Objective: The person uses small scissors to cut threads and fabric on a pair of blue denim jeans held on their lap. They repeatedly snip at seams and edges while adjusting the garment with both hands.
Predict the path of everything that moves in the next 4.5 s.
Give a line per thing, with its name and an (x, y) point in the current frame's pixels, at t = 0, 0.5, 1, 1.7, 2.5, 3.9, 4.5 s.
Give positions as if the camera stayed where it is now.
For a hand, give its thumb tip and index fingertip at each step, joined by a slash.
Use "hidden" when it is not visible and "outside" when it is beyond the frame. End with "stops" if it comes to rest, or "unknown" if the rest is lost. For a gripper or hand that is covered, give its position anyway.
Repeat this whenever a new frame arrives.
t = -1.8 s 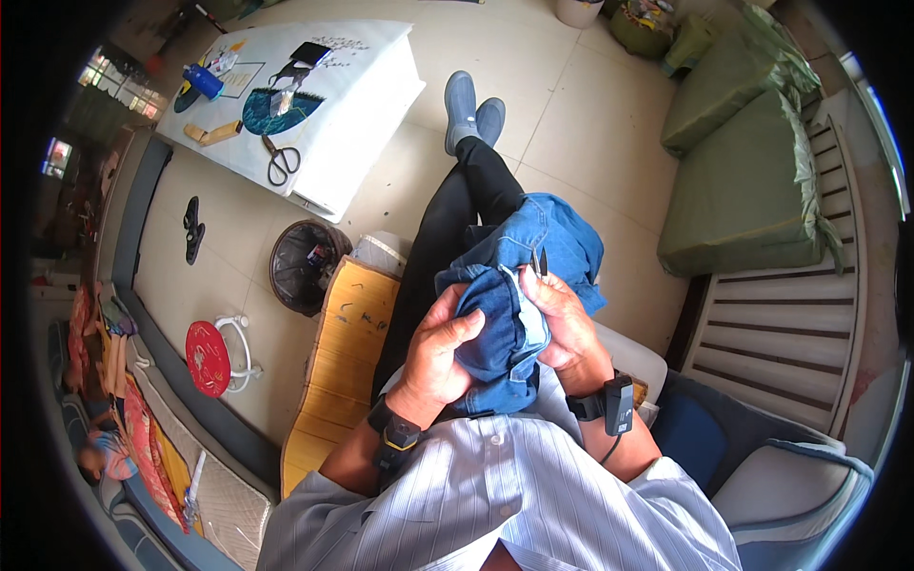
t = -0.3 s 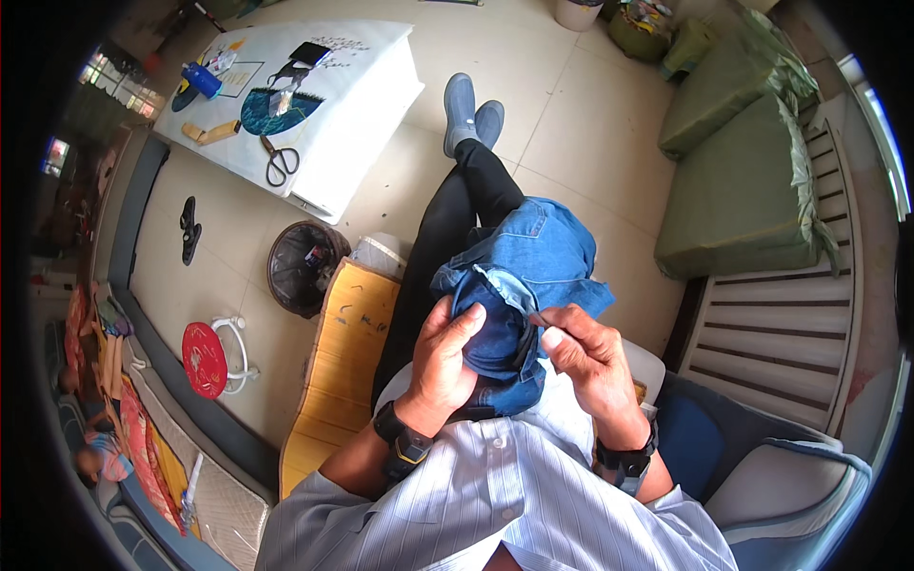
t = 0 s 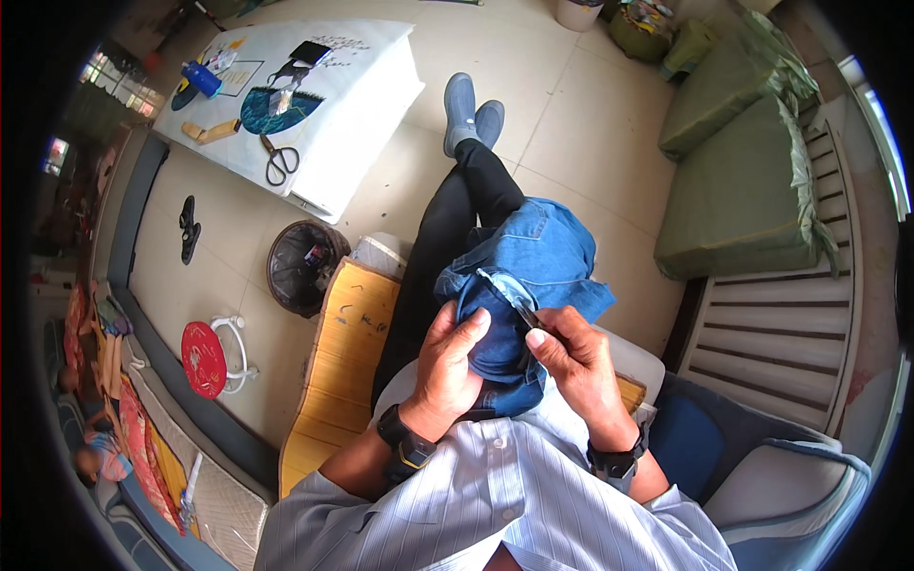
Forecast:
small black thread snips: (536, 321) (533, 320) (526, 313) (521, 310) (498, 317) (512, 305) (513, 309)
left hand: (482, 313)/(491, 293) (480, 315)/(490, 293) (482, 316)/(492, 293) (481, 316)/(491, 294) (439, 311)/(426, 285) (467, 292)/(462, 290) (455, 293)/(452, 288)
right hand: (529, 339)/(533, 325) (529, 331)/(532, 325) (523, 327)/(526, 319) (517, 322)/(520, 318) (498, 336)/(502, 320) (507, 319)/(515, 310) (510, 323)/(515, 316)

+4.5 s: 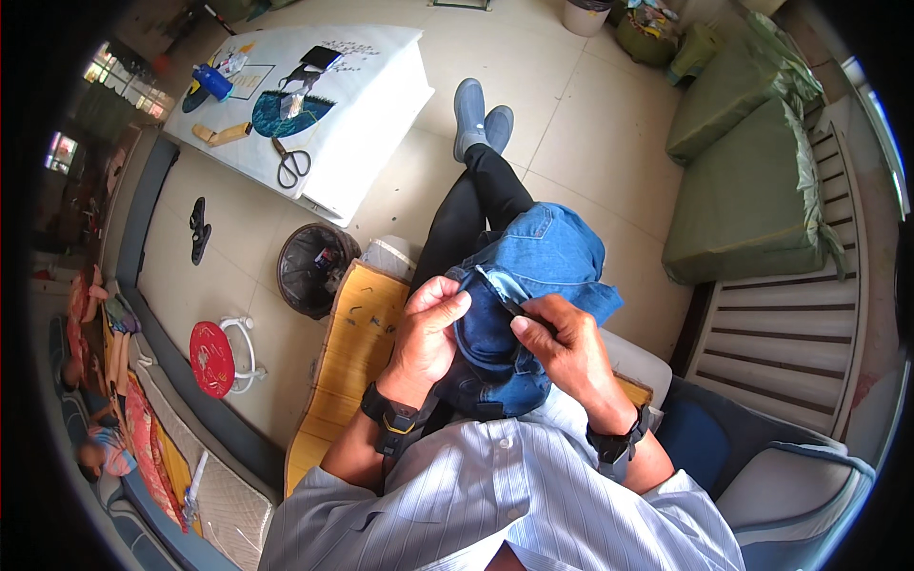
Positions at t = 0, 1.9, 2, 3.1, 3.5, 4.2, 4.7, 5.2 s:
small black thread snips: (521, 311) (508, 311) (508, 311) (511, 315) (509, 312) (514, 333) stops
left hand: (463, 295)/(461, 290) (453, 288)/(450, 277) (460, 292)/(457, 280) (466, 308)/(467, 300) (465, 310)/(465, 302) (460, 312)/(452, 306) (471, 324)/(465, 299) (470, 313)/(469, 297)
right hand: (517, 324)/(523, 317) (503, 325)/(512, 307) (503, 324)/(512, 307) (503, 327)/(508, 314) (507, 322)/(509, 316) (513, 348)/(517, 331) (506, 343)/(511, 325) (504, 346)/(507, 332)

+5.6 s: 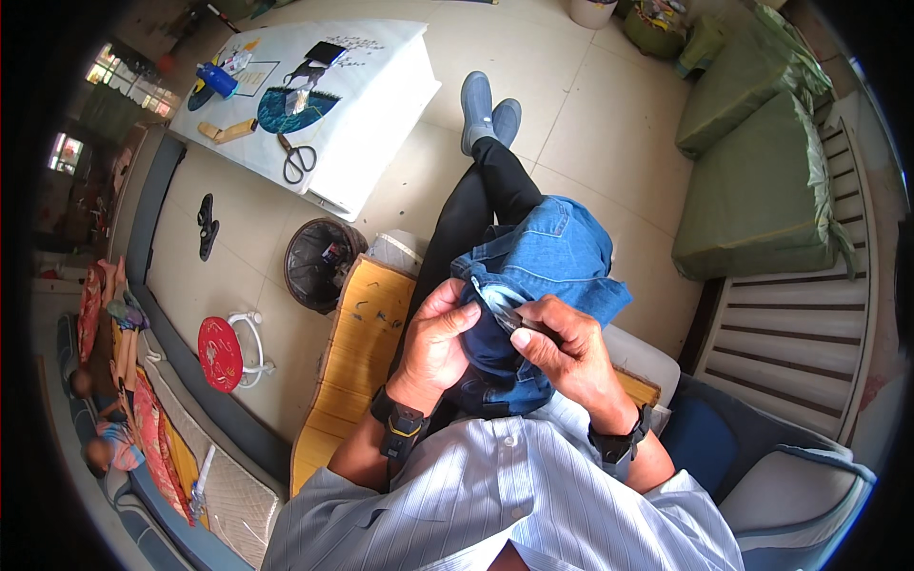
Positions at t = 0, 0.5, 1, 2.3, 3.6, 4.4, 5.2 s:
right hand: (512, 342)/(515, 324) (509, 335)/(513, 319) (509, 333)/(512, 319) (504, 327)/(507, 317) (526, 350)/(532, 332) (519, 336)/(530, 318) (516, 344)/(526, 327)

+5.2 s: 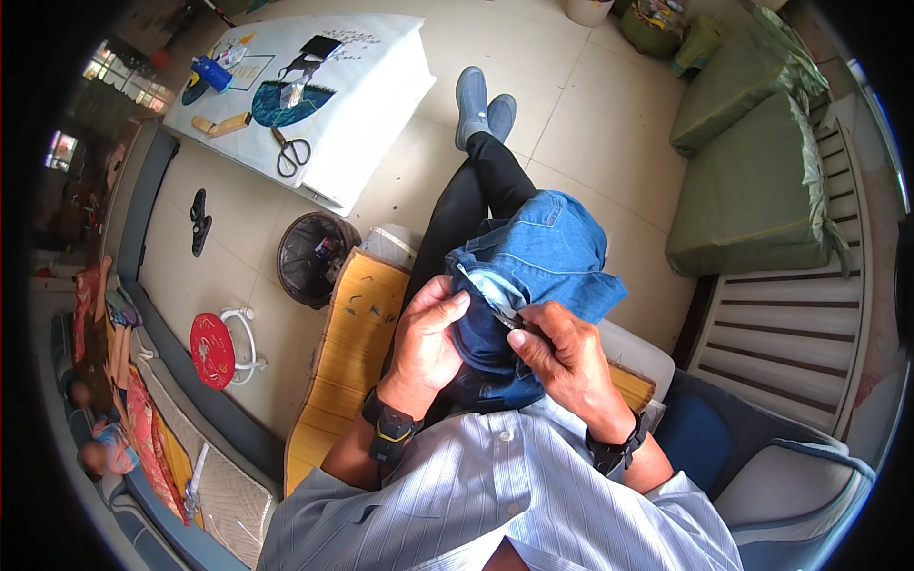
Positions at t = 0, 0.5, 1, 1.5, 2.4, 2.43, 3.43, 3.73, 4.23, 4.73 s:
small black thread snips: (517, 323) (516, 317) (515, 325) (489, 348) (565, 322) (567, 322) (594, 316) (577, 318) (577, 315) (584, 297)
left hand: (462, 296)/(467, 286) (462, 295)/(466, 287) (447, 297)/(435, 273) (448, 334)/(449, 328) (520, 345)/(525, 335) (519, 345)/(525, 334) (492, 322)/(502, 296) (493, 310)/(507, 289) (497, 288)/(516, 277) (508, 331)/(508, 306)
right hand: (513, 337)/(523, 320) (511, 331)/(517, 318) (511, 340)/(514, 329) (495, 364)/(501, 343) (551, 345)/(553, 335) (553, 345)/(552, 334) (569, 338)/(568, 334) (545, 352)/(555, 326) (551, 341)/(563, 329) (573, 311)/(581, 319)

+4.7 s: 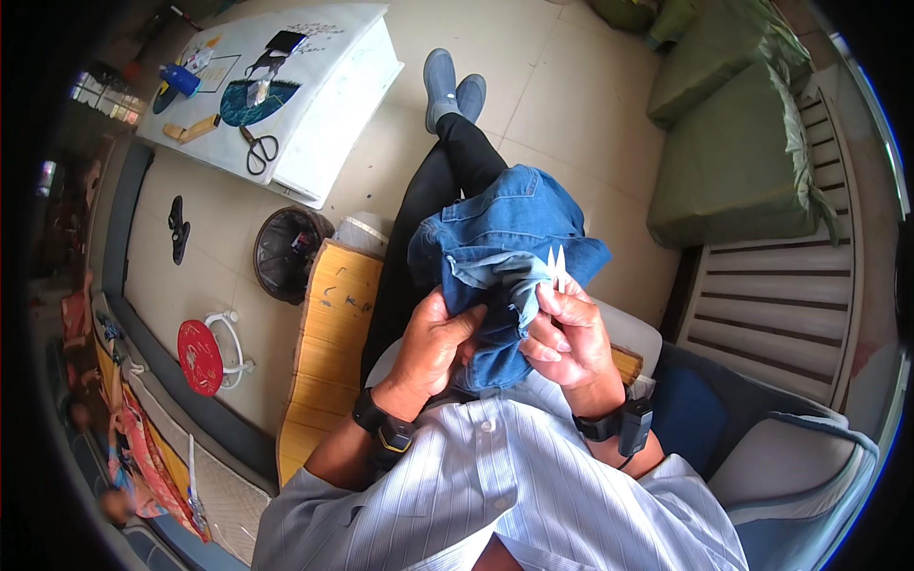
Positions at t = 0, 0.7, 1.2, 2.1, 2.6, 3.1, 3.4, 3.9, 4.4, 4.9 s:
small black thread snips: (557, 271) (548, 269) (559, 266) (565, 258) (573, 255) (565, 259) stops
left hand: (482, 312)/(481, 286) (499, 328)/(489, 317) (485, 339)/(479, 335) (499, 301)/(505, 285) (468, 310)/(487, 257) (503, 305)/(503, 277) (486, 281)/(491, 253) (473, 280)/(488, 247) (482, 280)/(504, 263) (465, 274)/(487, 258)
right hand: (546, 286)/(556, 294) (543, 281)/(524, 280) (536, 286)/(529, 275) (561, 273)/(530, 262) (541, 278)/(539, 259) (554, 273)/(534, 261) (554, 274)/(527, 266) (551, 262)/(531, 257) (542, 260)/(533, 263) (535, 264)/(533, 266)

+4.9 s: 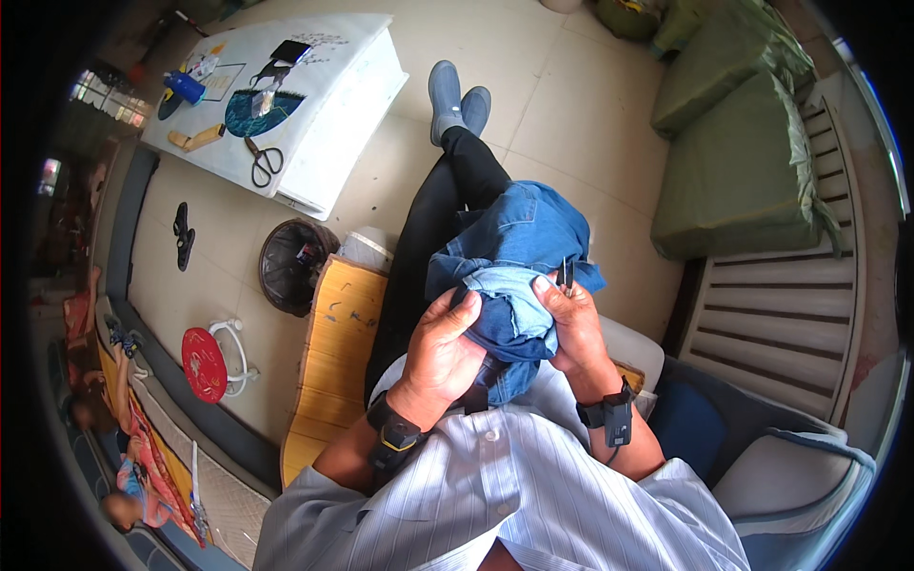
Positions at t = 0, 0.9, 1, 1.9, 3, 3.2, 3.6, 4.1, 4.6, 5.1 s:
blue denim jeans: (513, 280) (513, 280) (509, 280) (509, 281) (491, 277) (490, 277) (492, 269) (497, 267) stops
small black thread snips: (566, 277) (567, 270) (566, 267) (562, 282) (554, 303) (543, 318) (514, 324) (527, 332) (534, 328) (534, 325)
left hand: (469, 296)/(491, 279) (482, 323)/(494, 285) (498, 331)/(501, 293) (460, 307)/(487, 277) (440, 310)/(457, 281) (441, 309)/(458, 280) (445, 289)/(465, 264) (462, 287)/(480, 260) (473, 286)/(488, 258) (474, 284)/(488, 258)
right hand: (539, 284)/(536, 286) (548, 271)/(527, 273) (552, 269)/(527, 270) (545, 280)/(524, 280) (518, 321)/(515, 311) (500, 338)/(504, 324) (515, 339)/(510, 323) (518, 355)/(529, 342) (527, 348)/(537, 335) (526, 344)/(538, 331)

